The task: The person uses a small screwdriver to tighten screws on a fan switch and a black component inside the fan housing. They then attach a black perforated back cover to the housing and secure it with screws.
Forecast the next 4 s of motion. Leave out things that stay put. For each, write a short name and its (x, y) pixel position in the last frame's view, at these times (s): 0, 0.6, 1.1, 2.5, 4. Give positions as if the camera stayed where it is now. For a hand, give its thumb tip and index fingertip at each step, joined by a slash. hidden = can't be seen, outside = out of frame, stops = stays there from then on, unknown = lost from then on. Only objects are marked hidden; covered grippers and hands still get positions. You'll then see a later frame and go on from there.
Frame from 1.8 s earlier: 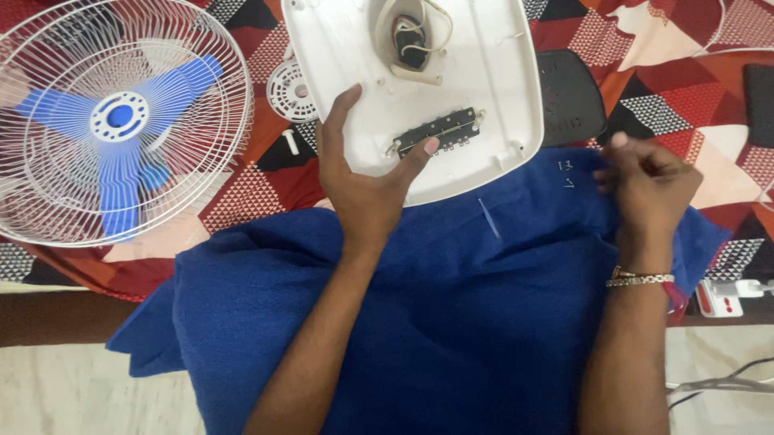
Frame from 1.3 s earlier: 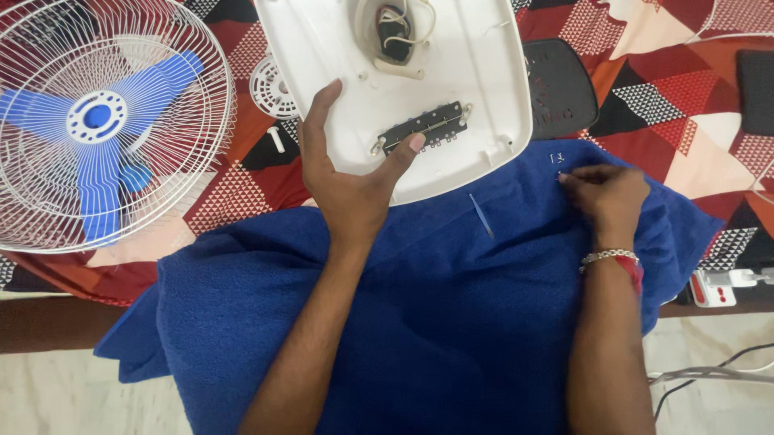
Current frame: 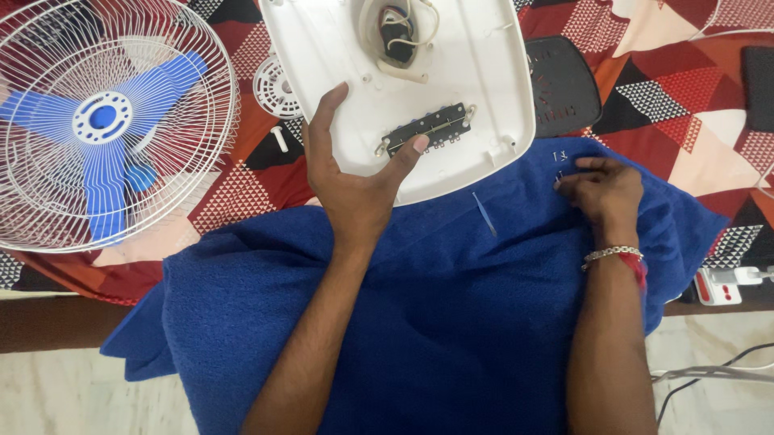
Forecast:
small metal screw: hidden hidden hidden (559, 161) (486, 121)
left hand: (426, 142)/(346, 89) (425, 140)/(345, 87) (426, 142)/(348, 88) (424, 142)/(345, 89) (430, 150)/(369, 94)
right hand: (564, 185)/(579, 169) (559, 176)/(570, 166) (574, 172)/(579, 161) (562, 162)/(573, 161) (500, 137)/(501, 123)

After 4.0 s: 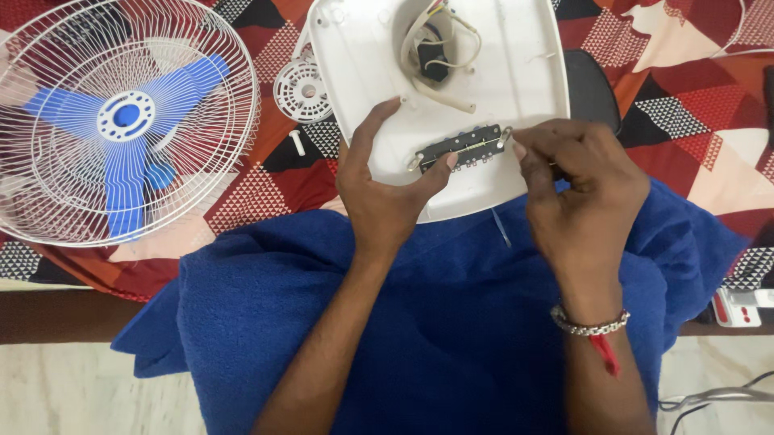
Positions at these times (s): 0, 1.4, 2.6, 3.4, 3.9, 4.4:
white plastic fan base housing: (438, 89) (439, 97) (443, 98) stops
left hand: (453, 161)/(396, 104) (452, 169)/(397, 113) (451, 166)/(413, 134) (454, 180)/(433, 164) stops
right hand: (525, 151)/(527, 137) (506, 137)/(566, 90) (511, 150)/(588, 121) (518, 143)/(582, 126) (513, 149)/(592, 121) (514, 146)/(578, 104)

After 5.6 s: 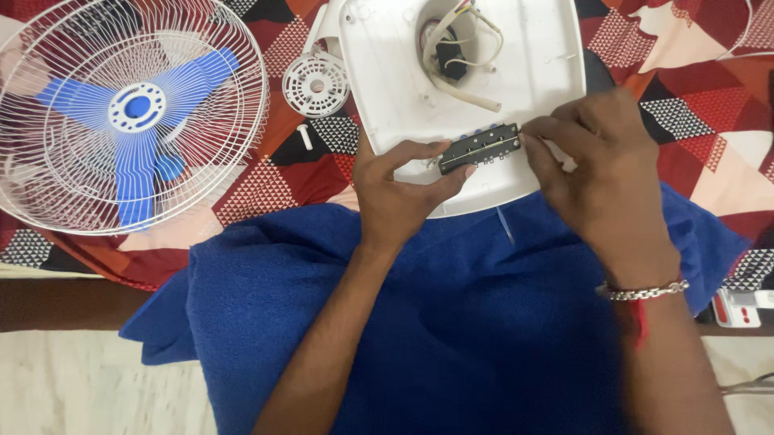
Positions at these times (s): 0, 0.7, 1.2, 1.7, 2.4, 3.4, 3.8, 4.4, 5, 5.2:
small blue screwdriver: (505, 225) (505, 225) (505, 225) (505, 225) (505, 225) (505, 225) (505, 225) (498, 216) (611, 179) (606, 149)
right hand: (531, 146)/(535, 130) (534, 137)/(542, 127) (531, 144)/(538, 130) (530, 149)/(533, 136) (537, 153)/(537, 134) (537, 148)/(537, 135) (533, 150)/(557, 132) (497, 232)/(512, 224) (610, 199)/(638, 166) (583, 170)/(608, 137)

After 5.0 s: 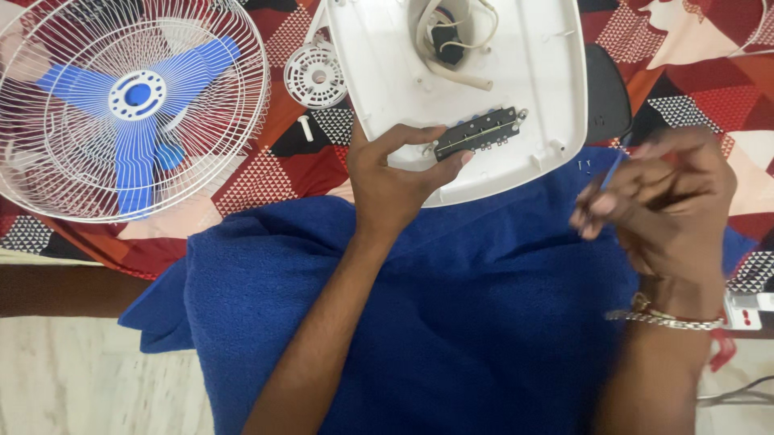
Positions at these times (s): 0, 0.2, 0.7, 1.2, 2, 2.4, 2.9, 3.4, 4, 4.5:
white plastic fan base housing: (457, 73) (458, 72) (459, 72) (459, 75) (465, 76) (465, 76) (465, 77) (463, 75) (470, 78) (471, 81)
small blue screwdriver: (611, 173) (606, 141) (583, 138) (561, 135) (550, 128) (548, 125) (555, 131) (563, 130) (554, 132) (563, 144)
right hand: (610, 193)/(639, 159) (582, 164)/(609, 130) (578, 129)/(583, 128) (568, 129)/(581, 143) (551, 118)/(567, 106) (548, 128)/(554, 115) (558, 123)/(594, 98) (575, 129)/(571, 114) (569, 124)/(573, 121) (540, 133)/(552, 120)

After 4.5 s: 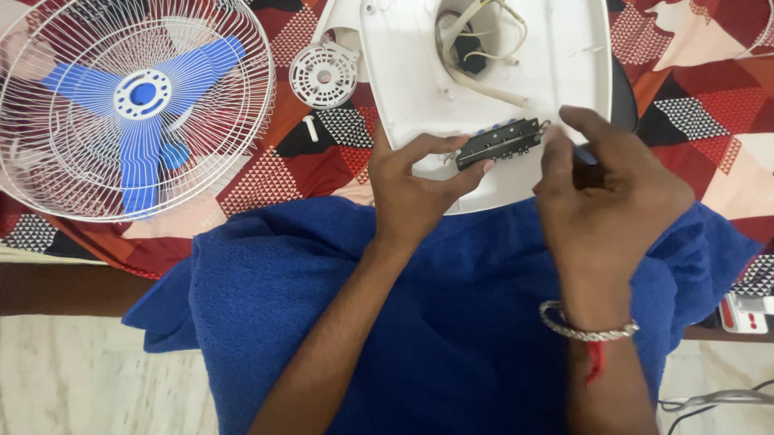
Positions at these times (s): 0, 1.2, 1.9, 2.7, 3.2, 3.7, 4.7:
small blue screwdriver: (580, 147) (584, 141) (562, 133) (556, 131) (560, 133) (559, 134) (594, 153)
right hand: (557, 136)/(570, 123) (578, 126)/(600, 134) (584, 158)/(592, 138) (572, 144)/(604, 162) (565, 146)/(583, 166) (569, 140)/(559, 164) (571, 143)/(584, 134)

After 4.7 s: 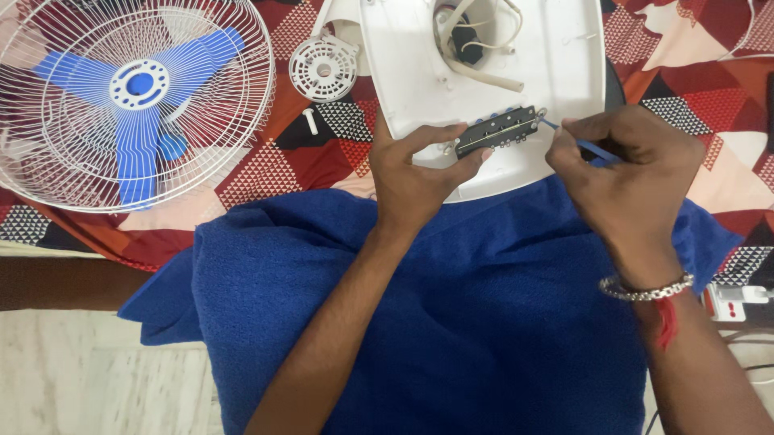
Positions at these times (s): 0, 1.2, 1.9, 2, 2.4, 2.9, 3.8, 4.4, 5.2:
small blue screwdriver: (585, 144) (545, 122) (544, 125) (544, 124) (542, 124) (555, 129) (616, 164) hidden hidden
left hand: (482, 153)/(463, 133) (479, 155)/(460, 135) (480, 157)/(461, 136) (482, 157)/(461, 136) (479, 158)/(461, 134) (480, 156)/(460, 132) (465, 132)/(394, 77) (469, 127)/(414, 77) (454, 106)/(425, 64)
right hand: (563, 134)/(576, 126) (577, 155)/(562, 126) (584, 167)/(561, 131) (593, 167)/(559, 131) (554, 157)/(563, 132) (551, 131)/(561, 130) (606, 167)/(620, 169) (588, 169)/(598, 172) (578, 113)/(587, 102)

